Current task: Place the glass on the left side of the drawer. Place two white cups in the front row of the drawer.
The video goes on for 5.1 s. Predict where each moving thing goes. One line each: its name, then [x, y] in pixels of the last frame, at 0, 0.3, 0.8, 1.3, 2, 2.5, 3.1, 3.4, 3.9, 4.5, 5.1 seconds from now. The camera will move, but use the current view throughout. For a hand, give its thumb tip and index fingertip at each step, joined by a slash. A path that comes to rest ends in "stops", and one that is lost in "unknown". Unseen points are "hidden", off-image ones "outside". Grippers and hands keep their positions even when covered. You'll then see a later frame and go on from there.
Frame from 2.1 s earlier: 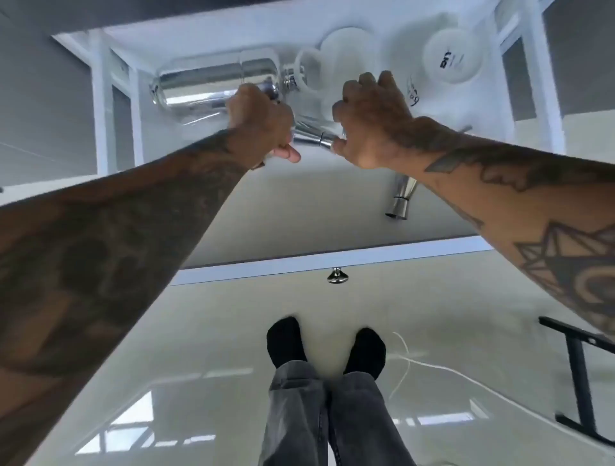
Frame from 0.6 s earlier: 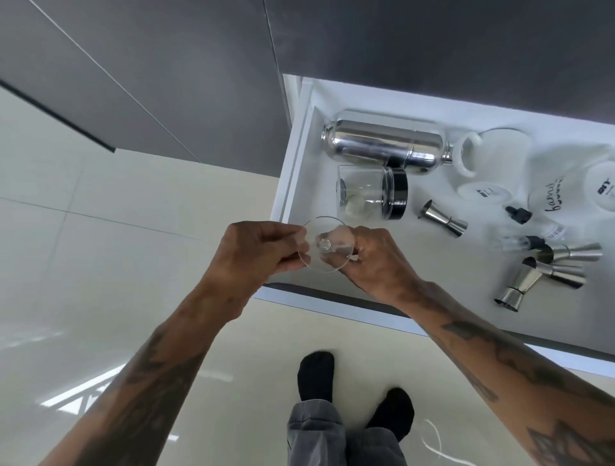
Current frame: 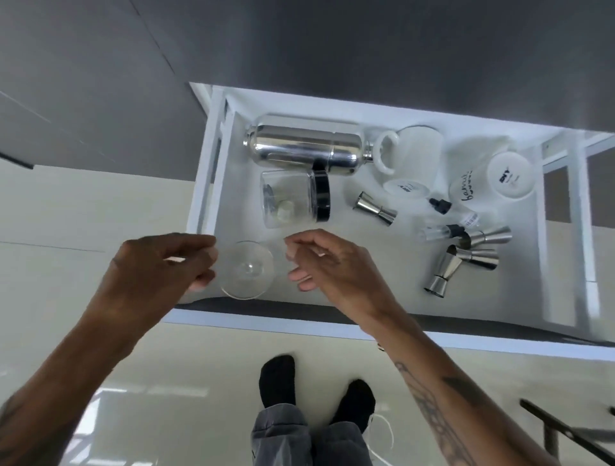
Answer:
white mug with black lettering: [495, 177] [495, 177] [495, 177] [490, 179] [514, 177] [545, 189] [360, 279] [342, 280] [350, 274] stops
plain white mug: [413, 161] [413, 161] [413, 161] [413, 161] [413, 161] [413, 161] [413, 161] [413, 161] [409, 157] [427, 155] [458, 253]
left hand: [212, 249]/[218, 239] [390, 215]/[400, 210] [289, 127]/[257, 111] [409, 133]/[382, 123] [411, 142]/[404, 148] [421, 138]/[391, 144] [337, 261]/[342, 255] [312, 272]/[314, 275] [337, 257]/[328, 239] [406, 264]/[401, 248] [457, 270]/[428, 225]
right hand: [298, 248]/[287, 247] [488, 255]/[483, 261] [450, 201]/[448, 191] [505, 174]/[525, 147] [498, 202]/[538, 150] [519, 216]/[578, 159] [371, 278]/[373, 264] [360, 271]/[351, 267] [413, 138]/[424, 159] [412, 157]/[448, 147] [483, 216]/[443, 226]

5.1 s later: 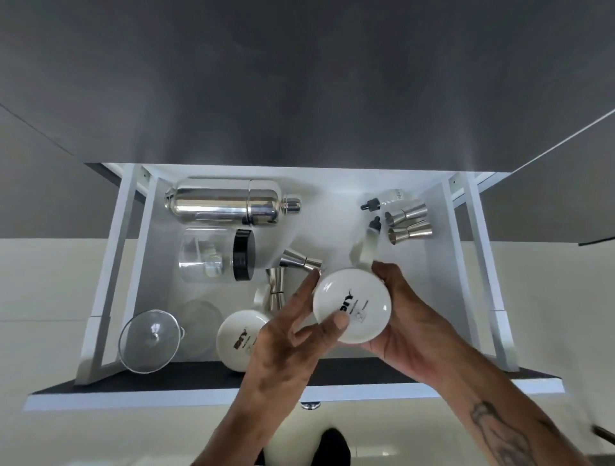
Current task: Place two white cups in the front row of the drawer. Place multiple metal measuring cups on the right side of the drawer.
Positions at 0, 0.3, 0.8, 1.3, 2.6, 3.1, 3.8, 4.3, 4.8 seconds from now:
plain white mug: [352, 302] [336, 322] [323, 329] [321, 337] stops
steel measuring jigger: [301, 261] [301, 261] [301, 261] [312, 234] [395, 301] [364, 338] [385, 335] stops
steel measuring jigger: [410, 232] [410, 232] [410, 232] [410, 232] [410, 232] [410, 232] [408, 238] [412, 246] [430, 314]
left hand: [345, 321]/[325, 276] [327, 332]/[317, 294] [319, 334]/[302, 328] [281, 268]/[300, 265] [371, 331]/[363, 293] [329, 347]/[332, 323] [339, 244]/[347, 225] [400, 249]/[399, 235] [402, 286]/[416, 272]
right hand: [367, 265]/[335, 277] [361, 286]/[335, 316] [333, 313]/[325, 298] [311, 249]/[309, 222] [389, 316]/[408, 280] [369, 350]/[350, 321] [401, 248]/[393, 231] [422, 252]/[412, 228] [413, 319]/[412, 305]

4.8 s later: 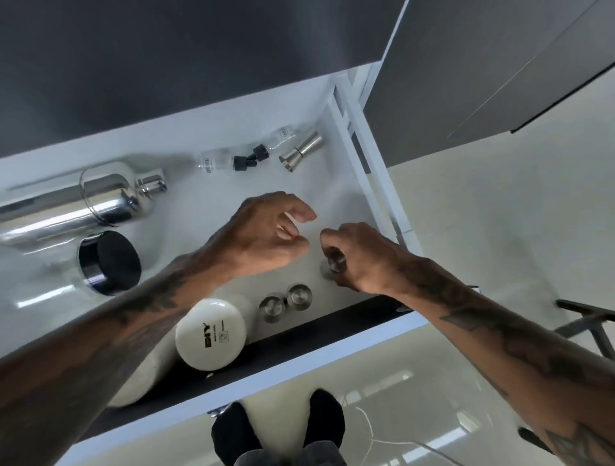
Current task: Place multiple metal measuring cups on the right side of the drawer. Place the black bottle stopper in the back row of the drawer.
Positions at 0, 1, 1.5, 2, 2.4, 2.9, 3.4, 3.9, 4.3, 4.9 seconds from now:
steel measuring jigger: [299, 297] [299, 297] [299, 297] [294, 296] [297, 306] [301, 317] stops
steel measuring jigger: [335, 261] [323, 302] [323, 302] [323, 296] [312, 267] [287, 290] stops
steel measuring jigger: [301, 151] [261, 210] [259, 289] [259, 291] [258, 294] stops
small clear dropper bottle with black cap: [273, 144] [273, 144] [273, 144] [273, 144] [273, 144] [273, 144] [281, 181] [273, 262] stops
small clear dropper bottle with black cap: [225, 162] [225, 162] [225, 162] [225, 162] [225, 162] [225, 162] [237, 195] [250, 267] [254, 276] [254, 276]
clear jar with black lid: [79, 272] [79, 272] [79, 272] [79, 272] [79, 272] [79, 272] [79, 272] [79, 272] [79, 272] [72, 252]
left hand: [300, 240]/[312, 219] [255, 241]/[254, 216] [241, 267]/[247, 264] [287, 300]/[297, 281] [290, 303]/[299, 289] [204, 238]/[210, 220] [233, 201]/[237, 188] [248, 281]/[256, 257] [111, 240]/[119, 212] [98, 290]/[58, 214]
right hand: [330, 271]/[326, 255] [253, 236]/[250, 197] [263, 303]/[247, 280] [330, 293]/[334, 290] [310, 258]/[319, 252] [279, 181]/[268, 157] [278, 192]/[273, 181] [281, 268]/[263, 256] [256, 192]/[234, 192] [111, 241]/[128, 250]

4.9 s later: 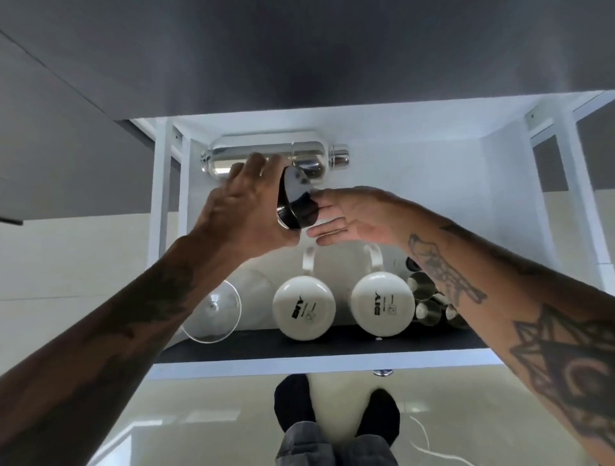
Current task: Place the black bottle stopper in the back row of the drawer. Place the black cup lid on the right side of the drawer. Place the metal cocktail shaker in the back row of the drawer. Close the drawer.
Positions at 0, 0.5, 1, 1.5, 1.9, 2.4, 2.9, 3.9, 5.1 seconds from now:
clear jar with black lid: [283, 200] outside [562, 290] [512, 297] stops
steel cocktail shaker: [274, 157] [274, 157] [274, 157] [271, 164] [253, 159] [237, 200] [339, 215] [348, 223] [348, 223]
white drawer with dark front: [360, 235] [360, 235] [360, 235] [360, 235] [360, 235] [360, 235] [360, 235] [360, 235] [358, 159]
left hand: [298, 238]/[286, 165] [603, 269]/[590, 165] [546, 320]/[505, 269] [238, 208]/[244, 153] [254, 195]/[225, 158] [254, 250]/[221, 203] [313, 221]/[303, 184] [334, 261]/[323, 228] [362, 260]/[368, 218]
right hand: [308, 199]/[305, 210] outside/[597, 198] [535, 282]/[519, 258] [336, 148]/[342, 151] [288, 130]/[298, 125] [266, 165]/[276, 152] [405, 215]/[401, 200] [432, 267]/[428, 223] [412, 257]/[429, 201]

